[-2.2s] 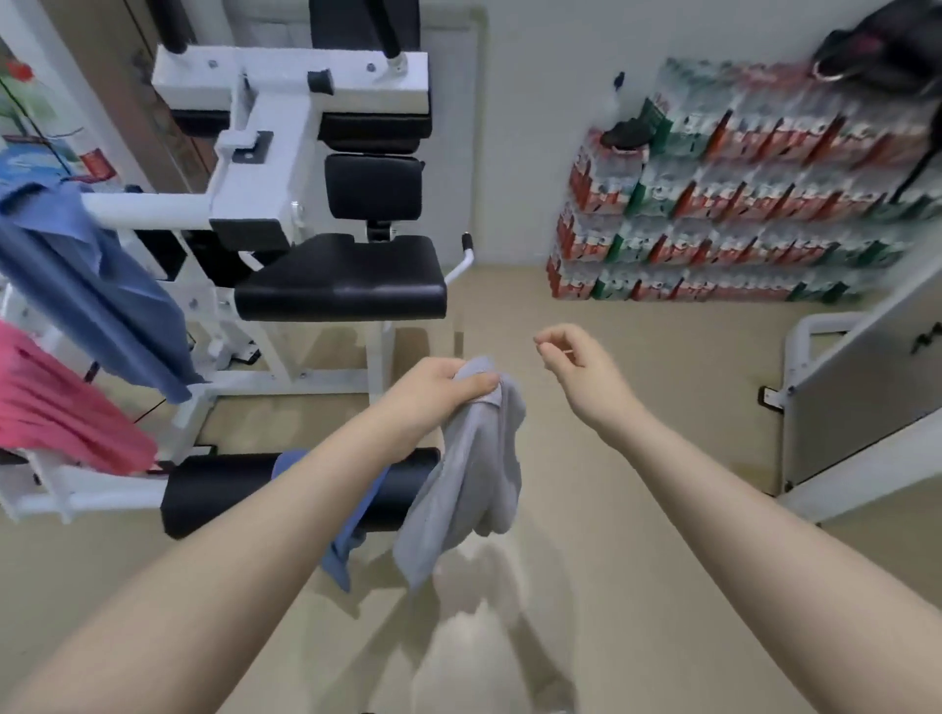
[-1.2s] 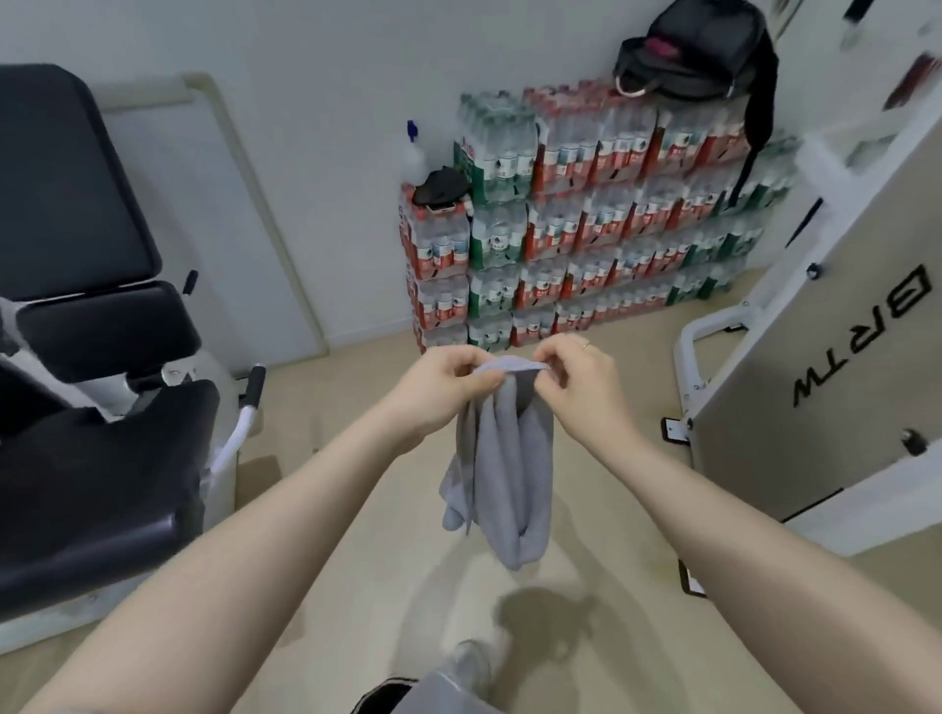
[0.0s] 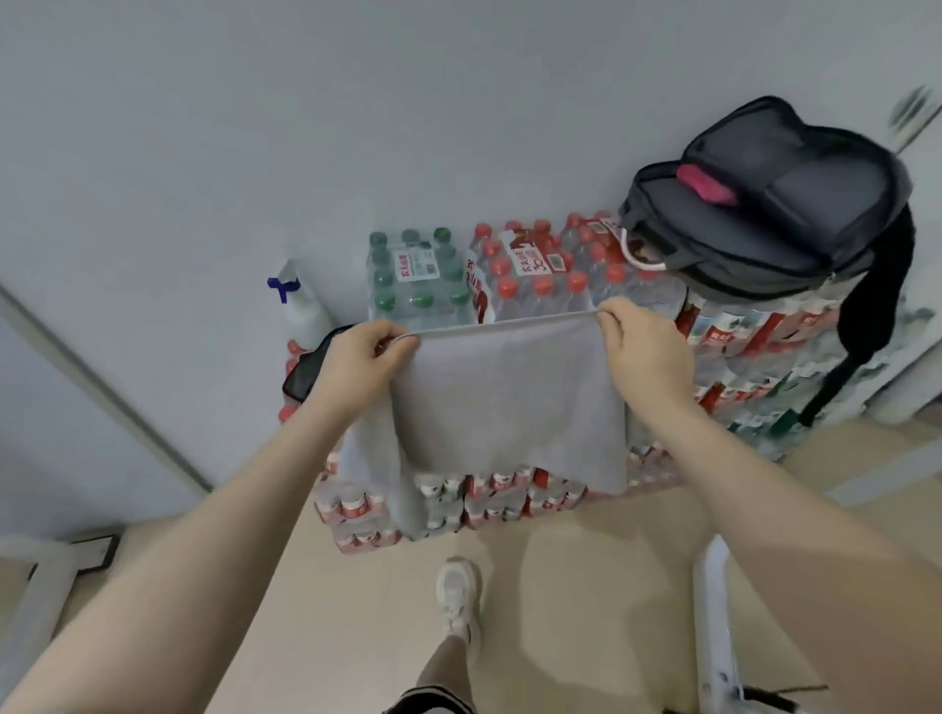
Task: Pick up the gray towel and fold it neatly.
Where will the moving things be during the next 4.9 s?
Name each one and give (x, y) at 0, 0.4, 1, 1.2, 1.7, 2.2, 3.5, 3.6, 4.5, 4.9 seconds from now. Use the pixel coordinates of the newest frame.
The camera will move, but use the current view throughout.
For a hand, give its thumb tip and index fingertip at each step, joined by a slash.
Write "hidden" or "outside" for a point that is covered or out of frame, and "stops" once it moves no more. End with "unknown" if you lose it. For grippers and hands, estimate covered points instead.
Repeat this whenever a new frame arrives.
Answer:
gray towel: (497, 409) (485, 242) (475, 284) (470, 279) (421, 271) (463, 279) (483, 253) (486, 266) (426, 302) (410, 285)
left hand: (412, 333)/(416, 342) (413, 153)/(424, 151) (402, 261)/(394, 263) (411, 287)/(397, 268) (323, 211)/(321, 235) (436, 237)/(440, 238) (531, 224)/(508, 218) (500, 229)/(485, 222) (365, 272)/(372, 297) (336, 231)/(339, 232)
right hand: (611, 305)/(603, 309) (563, 122)/(559, 128) (422, 265)/(398, 258) (405, 259)/(396, 263) (345, 189)/(343, 197) (498, 213)/(489, 214) (526, 171)/(536, 163) (499, 183)/(505, 171) (395, 238)/(376, 243) (380, 242)/(376, 244)

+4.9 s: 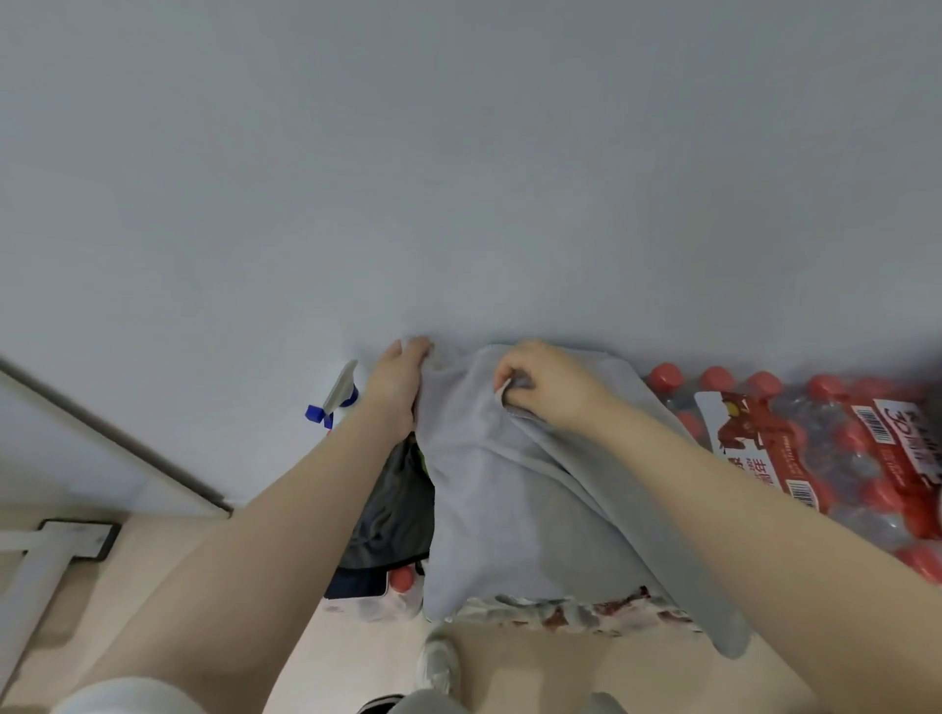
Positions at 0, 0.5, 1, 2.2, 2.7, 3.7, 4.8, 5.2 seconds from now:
gray towel: (542, 486) (571, 524) (618, 564) outside outside (707, 504) (707, 517) (711, 519)
left hand: (433, 342)/(439, 350) (509, 353)/(524, 361) (531, 403)/(577, 407) (639, 616)/(720, 654) outside (558, 340)/(565, 349) (544, 583)/(538, 578) (588, 595)/(570, 591)
right hand: (505, 391)/(495, 387) (514, 368)/(518, 368) (549, 411)/(582, 412) (854, 595)/(917, 635) outside (846, 361)/(848, 360) (850, 592)/(846, 548) (853, 599)/(825, 584)

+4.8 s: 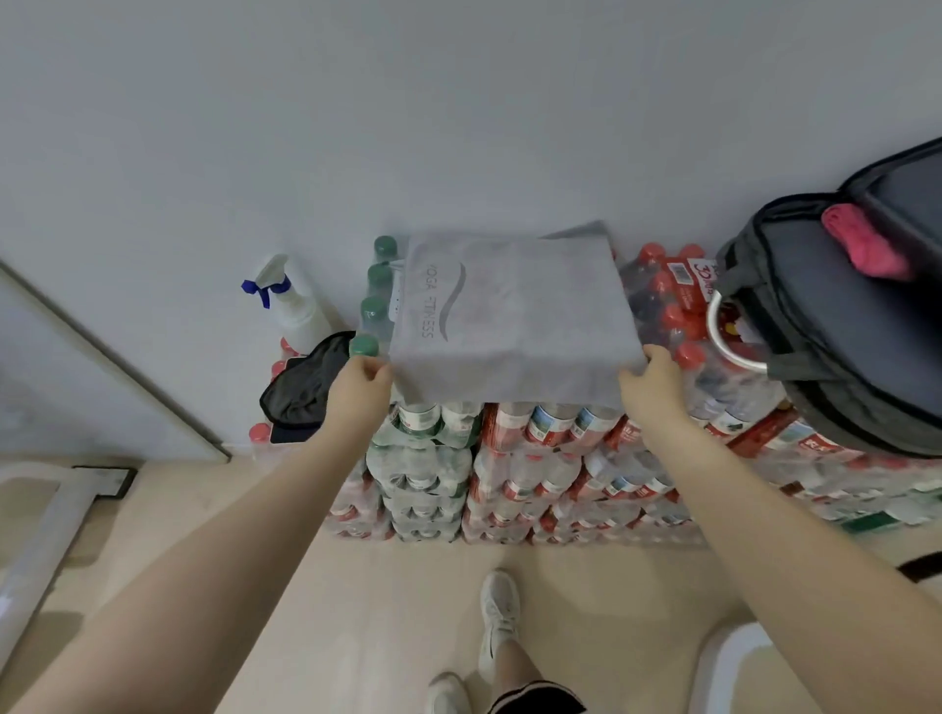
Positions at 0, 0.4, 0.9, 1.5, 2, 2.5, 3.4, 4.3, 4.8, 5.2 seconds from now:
gray towel: (512, 317) (516, 319) (519, 320) (533, 344) (536, 309) (526, 308) (518, 301) (553, 296) (542, 290) (527, 294)
left hand: (389, 359)/(391, 364) (424, 371)/(420, 380) (398, 371)/(409, 382) (403, 381)/(417, 359) (429, 245)/(428, 275) (423, 246)/(427, 263) (517, 303)/(477, 252) (601, 327)/(586, 257) (543, 271)/(548, 235) (517, 279)/(536, 256)
right hand: (624, 369)/(634, 348) (623, 372)/(618, 374) (649, 379)/(652, 372) (677, 360)/(676, 359) (653, 266)/(652, 267) (622, 256)/(623, 273) (528, 287)/(537, 250) (645, 265)/(650, 285) (568, 256)/(565, 261) (534, 261)/(537, 267)

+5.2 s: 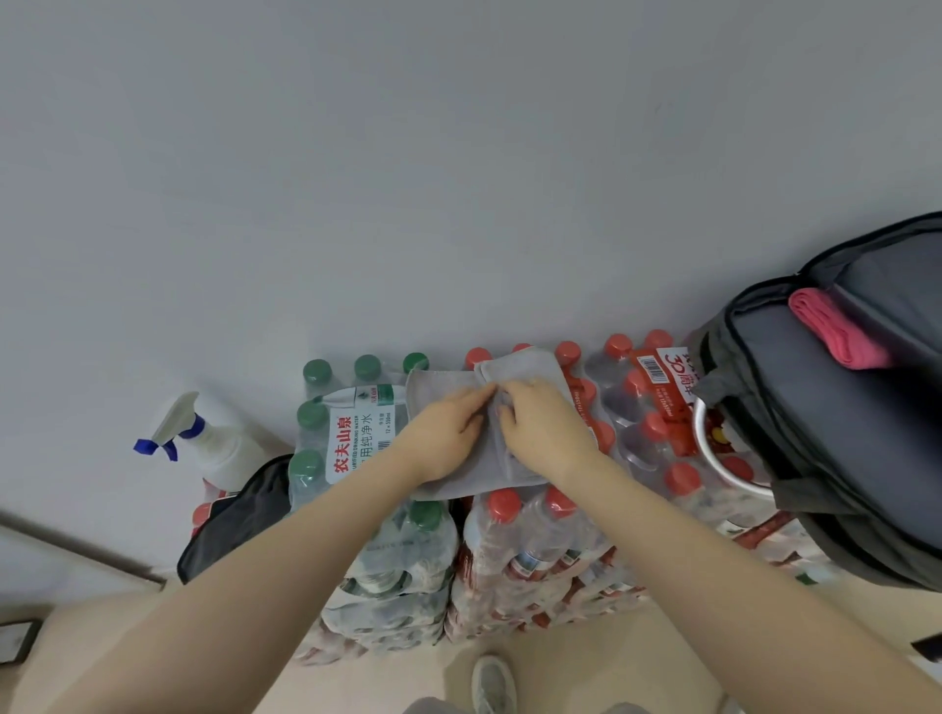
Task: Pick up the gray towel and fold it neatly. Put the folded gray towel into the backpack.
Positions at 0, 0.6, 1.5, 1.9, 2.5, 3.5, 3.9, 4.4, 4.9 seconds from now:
gray towel: (493, 427) (489, 424) (494, 419) (503, 409) (543, 408) (541, 410) (563, 414) (590, 490) (828, 408)
dark gray backpack: (832, 400) (832, 400) (832, 400) (832, 400) (832, 400) (832, 400) (832, 400) (832, 400) outside
left hand: (479, 411)/(497, 377) (453, 380)/(460, 357) (445, 363)/(446, 367) (485, 375)/(465, 366) (549, 404)/(555, 398) (518, 483)/(544, 380) (548, 426)/(575, 354) (620, 427)/(646, 411) (849, 409)/(901, 326)
right hand: (497, 393)/(499, 392) (485, 414)/(501, 361) (478, 399)/(505, 359) (503, 444)/(502, 400) (559, 428)/(564, 384) (558, 472)/(561, 406) (577, 405)/(577, 399) (633, 414)/(632, 403) (912, 339)/(890, 354)

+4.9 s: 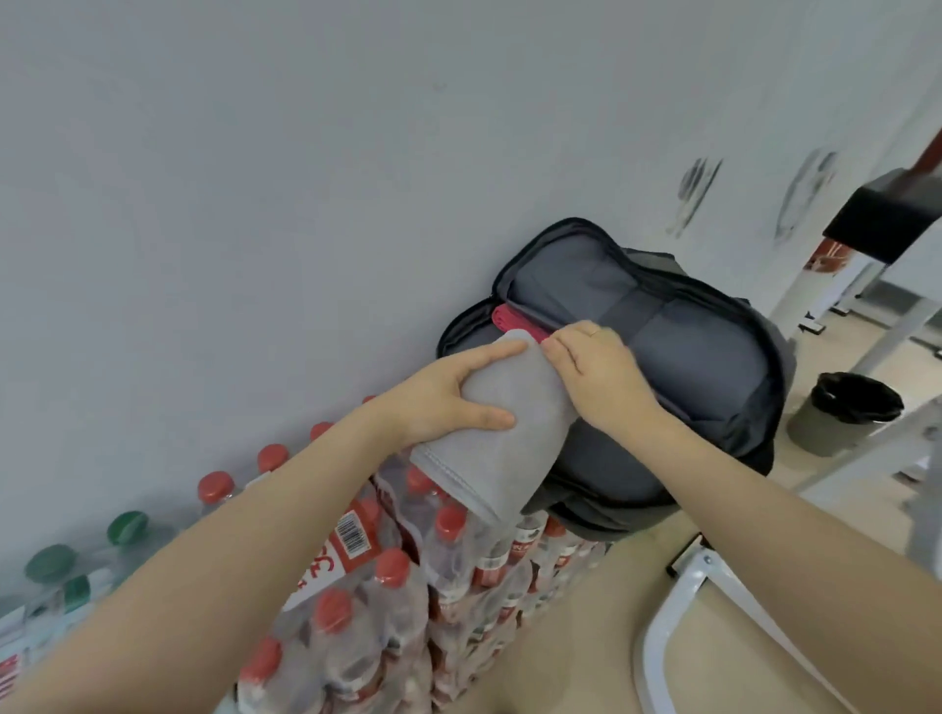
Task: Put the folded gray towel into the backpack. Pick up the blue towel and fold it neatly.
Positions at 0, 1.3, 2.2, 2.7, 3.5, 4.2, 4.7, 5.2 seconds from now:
gray towel: (497, 427) (611, 380) (579, 380) stops
dark gray backpack: (626, 375) (633, 373) (611, 383) (602, 387) stops
left hand: (518, 418)/(529, 335) (599, 422)/(606, 371) (522, 393)/(513, 361) (146, 634)/(171, 586) unknown
right hand: (545, 340)/(545, 352) (647, 298)/(645, 266) (560, 383)/(591, 325) (261, 591)/(269, 560) unknown

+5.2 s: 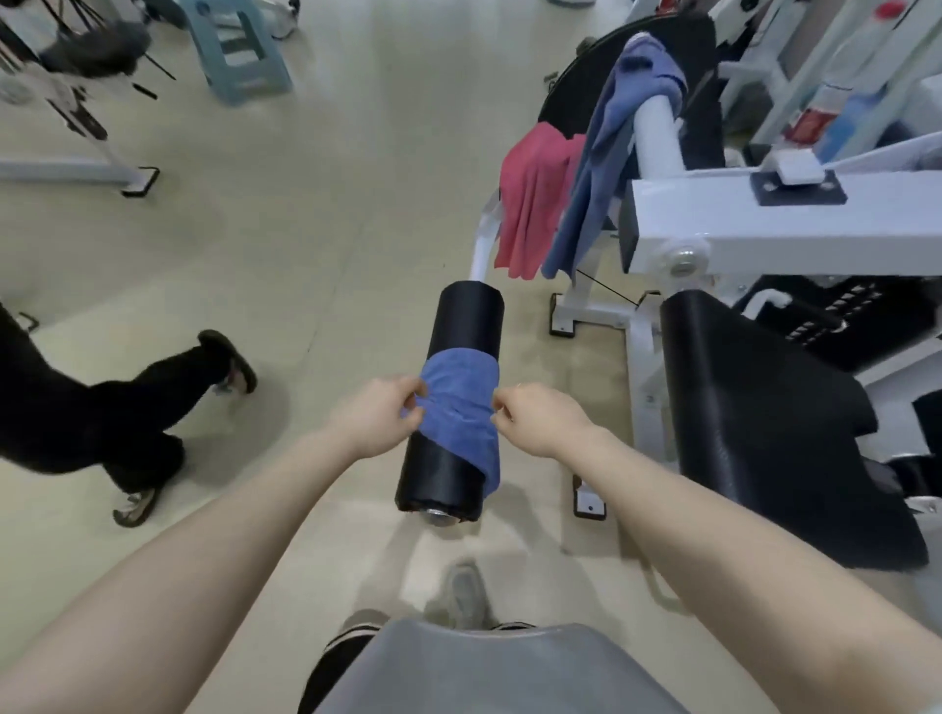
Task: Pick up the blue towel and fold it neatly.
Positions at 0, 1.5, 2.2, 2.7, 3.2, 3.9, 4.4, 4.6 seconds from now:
blue towel: (461, 409) (464, 399) outside outside outside hidden hidden hidden
left hand: (421, 399)/(424, 390) (520, 341)/(511, 346) outside unknown
right hand: (500, 403)/(503, 408) (529, 355)/(537, 363) outside unknown

